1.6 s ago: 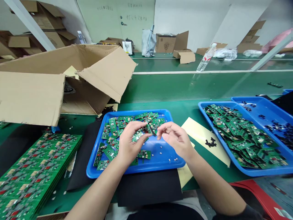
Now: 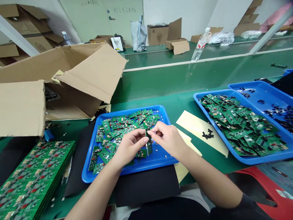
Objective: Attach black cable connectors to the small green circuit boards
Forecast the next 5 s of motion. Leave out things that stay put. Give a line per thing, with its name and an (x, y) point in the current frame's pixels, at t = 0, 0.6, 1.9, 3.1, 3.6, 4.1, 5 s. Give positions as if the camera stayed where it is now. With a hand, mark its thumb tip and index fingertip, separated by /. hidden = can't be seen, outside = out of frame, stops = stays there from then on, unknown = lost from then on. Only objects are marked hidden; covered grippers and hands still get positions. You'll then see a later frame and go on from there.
black foam sheet: (147, 185) (147, 185) (147, 185) (147, 185) (143, 195) (151, 188) (158, 196)
left hand: (152, 138)/(148, 138) (146, 139)/(148, 138) (150, 140)/(152, 137) (135, 155)/(140, 137) unknown
right hand: (149, 131)/(154, 136) (148, 136)/(145, 130) (146, 132)/(147, 133) (242, 101)/(245, 99) (150, 191)/(145, 177) outside/(137, 203) (129, 199)/(124, 201)

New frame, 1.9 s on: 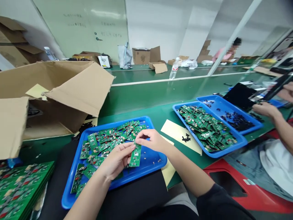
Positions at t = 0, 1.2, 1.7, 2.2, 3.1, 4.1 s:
black foam sheet: (139, 196) (139, 196) (135, 209) (142, 201) (149, 208) (149, 209)
left hand: (139, 147)/(141, 146) (127, 157)/(130, 145) unknown
right hand: (135, 142)/(137, 142) (206, 111)/(208, 109) (141, 200)/(136, 187) outside/(129, 219) (121, 214)/(114, 218) (135, 204)/(134, 210)

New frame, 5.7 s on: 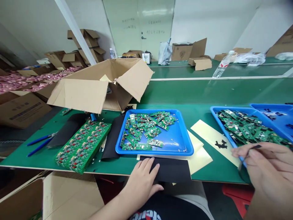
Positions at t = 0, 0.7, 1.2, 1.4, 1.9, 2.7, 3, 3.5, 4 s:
small green circuit board: hidden (157, 125) (159, 117) (162, 120) (164, 125) (161, 126) (158, 127) (160, 130) (161, 131)
thin black strip: (245, 158) (191, 122) (174, 131) (172, 131) (174, 129) (172, 121) (170, 123) (165, 125) (166, 125)
black foam sheet: (166, 170) (162, 164) stops
left hand: (160, 184)/(159, 167) (159, 123)/(159, 126) (159, 120)/(157, 116) (163, 124)/(159, 118) (167, 133)/(163, 125) (166, 126)/(169, 124) (165, 124)/(167, 123) (166, 128)/(169, 130) (166, 126)/(170, 130)
right hand: (239, 151)/(246, 148) (190, 114)/(186, 111) (172, 120)/(169, 117) (171, 122)/(172, 115) (172, 121)/(175, 115) (174, 124)/(169, 116) (173, 126)/(173, 112) (169, 129)/(164, 117) (169, 129)/(163, 119)

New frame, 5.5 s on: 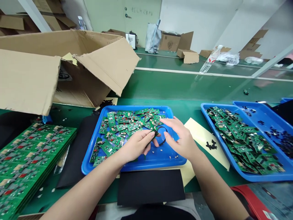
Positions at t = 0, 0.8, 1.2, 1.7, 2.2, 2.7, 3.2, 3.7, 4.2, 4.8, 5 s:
small green circuit board: (153, 133) (156, 135) (158, 137) (159, 139) (159, 137) (156, 131) (154, 131) (154, 136) (154, 136) (158, 139) (160, 141)
thin black strip: (163, 138) (164, 141) (164, 143) (172, 139) (175, 141) (170, 137) (169, 140) (163, 142) (176, 157) (179, 157) (164, 144)
left hand: (156, 133)/(158, 147) (158, 136)/(157, 149) (157, 140)/(166, 135) (158, 143)/(167, 137) (156, 141)/(163, 133) (156, 139)/(161, 124) (153, 136)/(156, 129) (151, 139)/(159, 135) (152, 137)/(157, 134) (158, 144)/(160, 136) (159, 146)/(162, 137)
right hand: (167, 132)/(159, 123) (165, 135)/(163, 132) (168, 138)/(169, 139) (169, 141)/(168, 140) (166, 141)/(162, 142) (164, 139)/(161, 137) (167, 150)/(163, 134) (162, 143)/(163, 146) (164, 143)/(165, 149) (162, 141)/(165, 146) (161, 141)/(162, 144)

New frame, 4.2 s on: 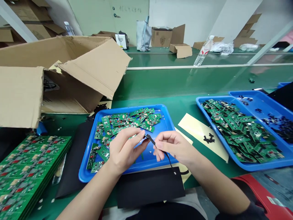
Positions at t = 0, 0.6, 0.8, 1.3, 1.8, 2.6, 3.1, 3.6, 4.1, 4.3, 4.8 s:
small green circuit board: (146, 138) (150, 141) (152, 143) (153, 137) (149, 138) (152, 145) (148, 149) (151, 136) (149, 134) (140, 130) (139, 141)
thin black strip: (168, 158) (172, 157) (157, 145) (156, 139) (170, 160) (155, 137) (154, 138) (154, 140) (153, 142) (153, 143) (174, 143)
left hand: (145, 139)/(147, 136) (151, 145)/(151, 138) (152, 147)/(153, 138) (152, 145)/(155, 133) (150, 143)/(150, 132) (152, 144)/(158, 142) (153, 141)/(156, 149) (148, 141)/(153, 134) (148, 139)/(150, 130) (144, 135)/(144, 126) (146, 139)/(146, 134)
right hand: (155, 145)/(157, 150) (154, 143)/(158, 147) (153, 142)/(155, 145) (156, 139)/(156, 129) (155, 148)/(158, 152) (161, 134)/(156, 135) (162, 135)/(152, 130) (159, 138)/(156, 136) (157, 140)/(153, 143) (158, 145)/(154, 141) (178, 138)/(158, 133)

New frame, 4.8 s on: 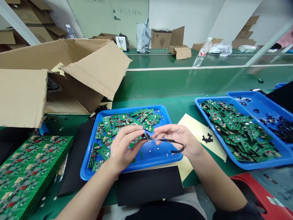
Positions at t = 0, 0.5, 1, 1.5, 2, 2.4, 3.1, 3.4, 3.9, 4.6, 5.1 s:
small green circuit board: (138, 140) (149, 139) (149, 139) (150, 138) (150, 140) (149, 142) (146, 135) (148, 132) hidden hidden hidden
thin black strip: (171, 141) (158, 152) (170, 157) (151, 139) hidden hidden (166, 146) (167, 144) (171, 139) (176, 129) (153, 136)
left hand: (145, 138)/(145, 133) (147, 141)/(149, 136) (149, 142)/(148, 135) (148, 142)/(155, 135) (148, 143)/(153, 141) (150, 141)/(153, 140) (141, 134)/(145, 127) (144, 135)/(147, 127) (148, 138)/(150, 126) (150, 143)/(154, 137) (155, 144)/(155, 144)
right hand: (175, 137)/(157, 132) (153, 144)/(151, 142) (153, 143)/(152, 141) (153, 139)/(153, 145) (153, 141)/(154, 147) (153, 140)/(154, 144) (152, 135)/(155, 125) (147, 137)/(151, 127) (241, 105)/(241, 105) (172, 105)/(172, 101) (148, 117)/(149, 113)

